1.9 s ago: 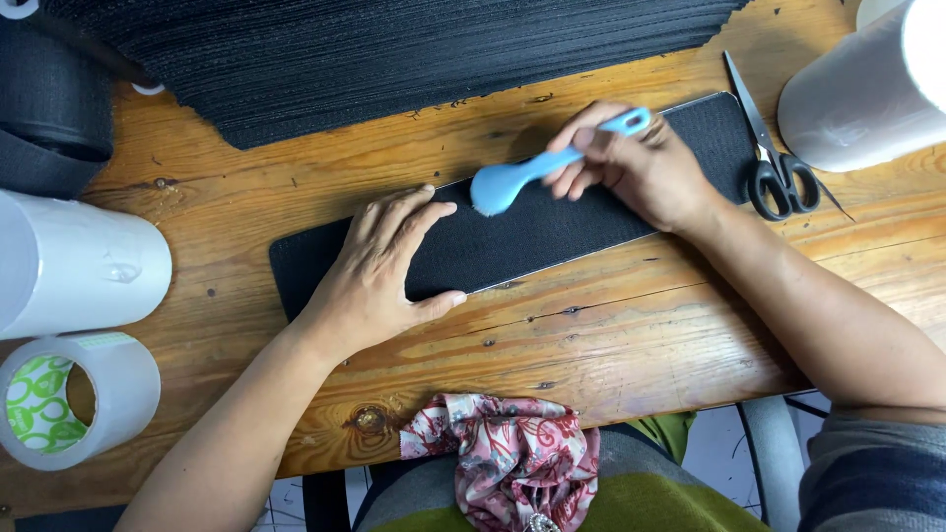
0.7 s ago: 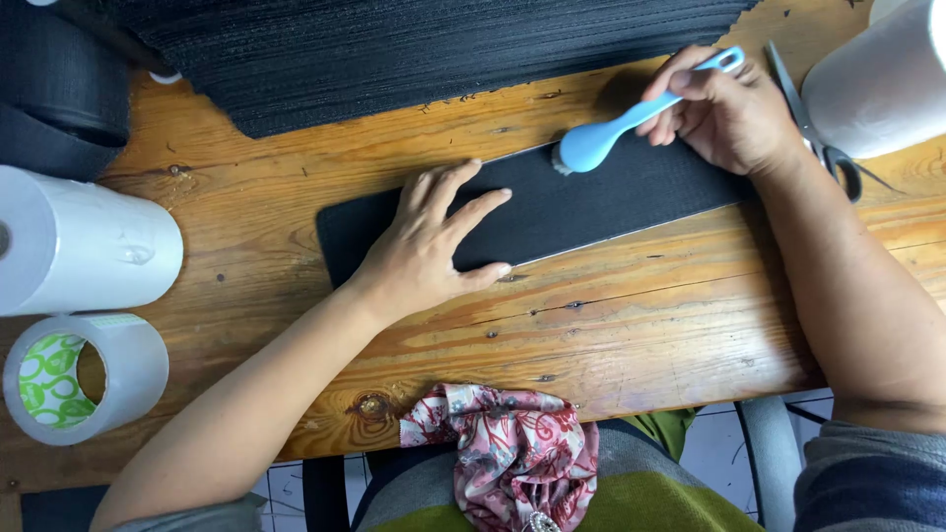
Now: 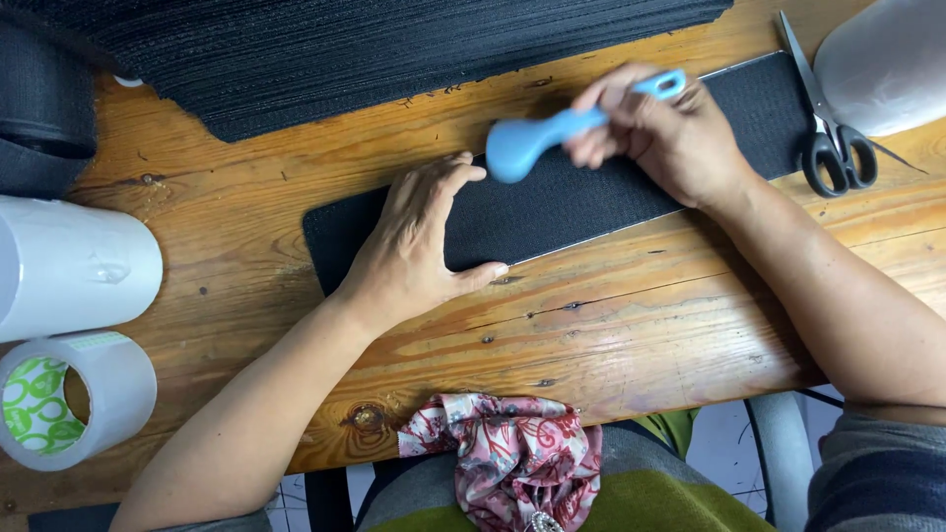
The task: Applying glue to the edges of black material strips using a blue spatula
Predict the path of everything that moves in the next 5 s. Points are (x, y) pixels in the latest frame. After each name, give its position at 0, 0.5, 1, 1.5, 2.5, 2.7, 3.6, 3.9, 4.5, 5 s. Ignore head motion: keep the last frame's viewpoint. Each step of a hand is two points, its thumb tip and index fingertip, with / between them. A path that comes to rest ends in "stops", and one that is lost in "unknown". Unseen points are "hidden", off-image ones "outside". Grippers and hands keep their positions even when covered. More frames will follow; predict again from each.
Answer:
light blue plastic brush: (576, 123) (584, 182) (637, 87) (561, 163) (557, 133) (529, 184) (466, 170) stops
left hand: (500, 269)/(481, 176) (500, 269)/(481, 163) (502, 268)/(484, 167) (503, 270)/(477, 154) (425, 290)/(376, 185) (426, 290)/(374, 182) (428, 292)/(370, 175) (337, 223)/(325, 171) (308, 212)/(320, 192) (313, 215)/(316, 196)
right hand: (606, 101)/(581, 108) (596, 158)/(577, 174) (669, 62)/(639, 72) (576, 139)/(555, 150) (581, 103)/(557, 120) (538, 158)/(518, 175) (486, 152)/(461, 162) (490, 145)/(466, 154) stops

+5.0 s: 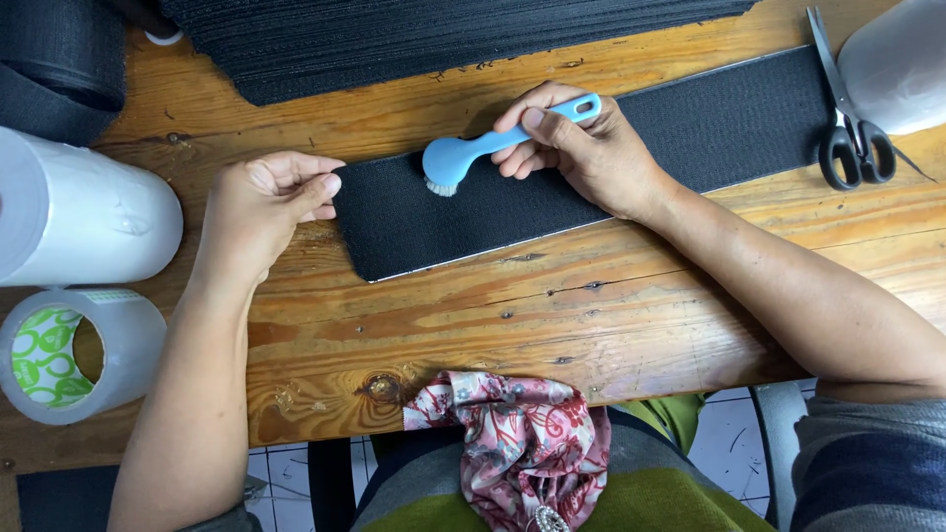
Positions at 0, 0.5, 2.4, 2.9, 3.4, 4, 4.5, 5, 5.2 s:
light blue plastic brush: (504, 139) (508, 135) hidden (863, 108) (777, 109) (646, 111) (645, 106) (641, 104) (639, 96)
black-handled scissors: (844, 109) (844, 109) hidden (854, 73) (866, 68) (890, 57) stops
white plastic film roll: (902, 65) (902, 65) hidden outside stops

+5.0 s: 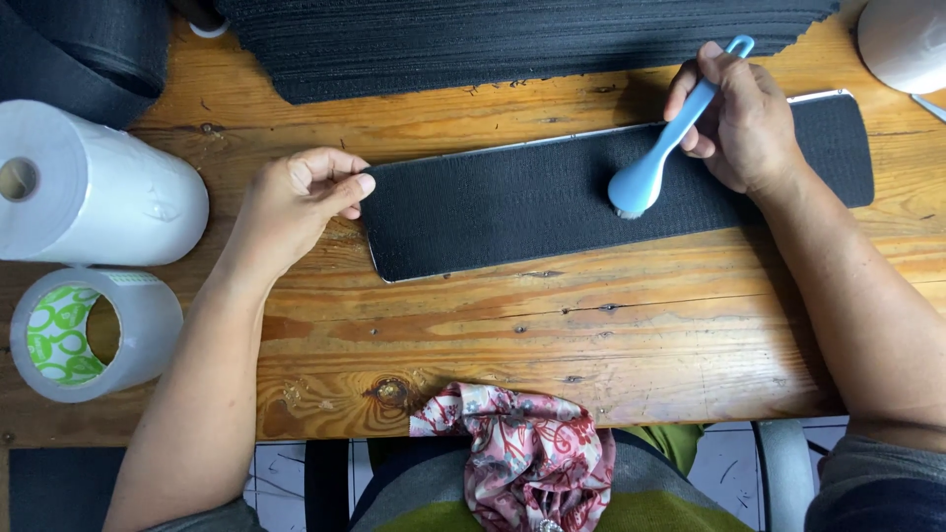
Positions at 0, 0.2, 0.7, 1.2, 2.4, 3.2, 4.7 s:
left hand: (369, 183)/(370, 175) (368, 181)/(371, 163) (371, 192)/(371, 171) (386, 207)/(386, 179) (390, 197)/(365, 193) (388, 198)/(358, 193) (360, 169)/(349, 190)

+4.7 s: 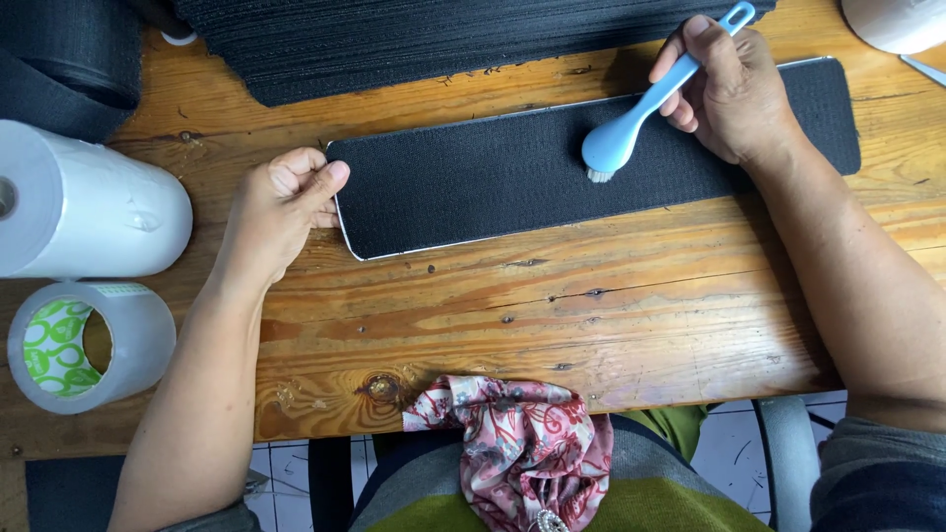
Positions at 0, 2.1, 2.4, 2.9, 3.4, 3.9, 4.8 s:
light blue plastic brush: (659, 93) (810, 4) (836, 20) (862, 63) (862, 47) (858, 53) (855, 54)
black strip with white backing: (594, 160) (545, 145) (538, 142) (530, 141) (547, 136) (552, 141) (553, 144)
left hand: (342, 169)/(332, 191) (311, 169)/(273, 167) (304, 165)/(271, 156) (294, 160)/(261, 151) (310, 166)/(278, 159) (316, 167)/(271, 171) (320, 170)/(266, 175)
right hand: (691, 19)/(656, 75) (760, 23)/(768, 25) (785, 55)/(791, 46) (784, 85)/(780, 67) (785, 78)/(814, 60) (781, 86)/(807, 67) (783, 93)/(808, 74)

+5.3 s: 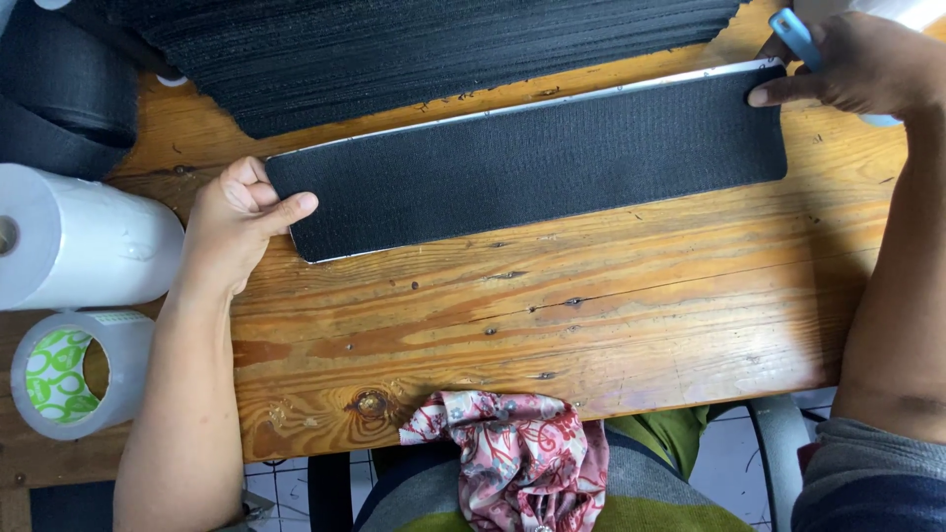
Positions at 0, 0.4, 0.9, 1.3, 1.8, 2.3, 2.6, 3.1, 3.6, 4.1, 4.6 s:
light blue plastic brush: (823, 62) (818, 57) (823, 61) (821, 65) (828, 59) (833, 59) (836, 59) (834, 60) (841, 54) stops
left hand: (312, 197)/(262, 201) (310, 199)/(276, 195) (304, 203)/(275, 189) (306, 206)/(285, 186) (310, 203)/(297, 180) (313, 208)/(295, 188) (313, 209)/(292, 192) (312, 207)/(292, 189) (311, 206)/(275, 201) stops
right hand: (756, 100)/(773, 81) (760, 93)/(785, 72) (754, 93)/(767, 78) (754, 90)/(771, 79) (756, 81)/(776, 67) (757, 78)/(781, 83) (758, 73)/(776, 52) (759, 74)/(785, 49) (765, 72)/(793, 48) (767, 73)/(790, 57) (766, 79)/(785, 62)

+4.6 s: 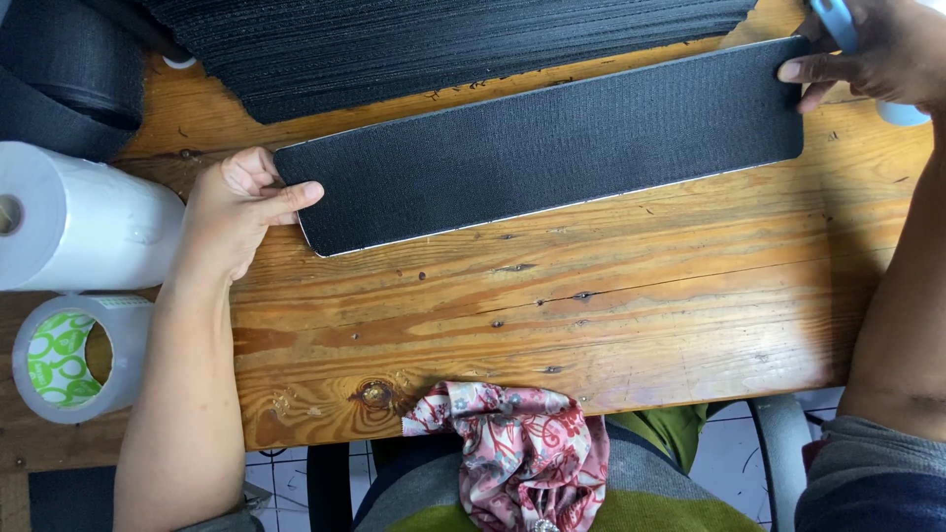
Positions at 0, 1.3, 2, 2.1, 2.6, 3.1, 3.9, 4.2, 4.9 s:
light blue plastic brush: (860, 52) (814, 69) (806, 76) (808, 77) (809, 77) (806, 73) (787, 82) (720, 102) (681, 116)
black strip with white backing: (550, 146) (527, 178) (521, 188) (522, 189) (525, 194) (526, 194) (508, 206) (468, 235) (432, 247)
left hand: (317, 191)/(280, 190) (303, 233)/(287, 196) (298, 240)/(289, 201) (299, 241)/(287, 198) (291, 210)/(294, 213) (295, 216)/(292, 215) (385, 214)/(388, 169) (512, 191)/(517, 152) (566, 167)/(545, 159)
right hand: (779, 76)/(799, 58) (749, 101)/(760, 101) (740, 105)/(764, 111) (739, 105)/(762, 111) (741, 108)/(762, 106) (740, 107)/(767, 108) (726, 125)/(751, 128) (677, 152)/(703, 153) (638, 159)/(663, 157)

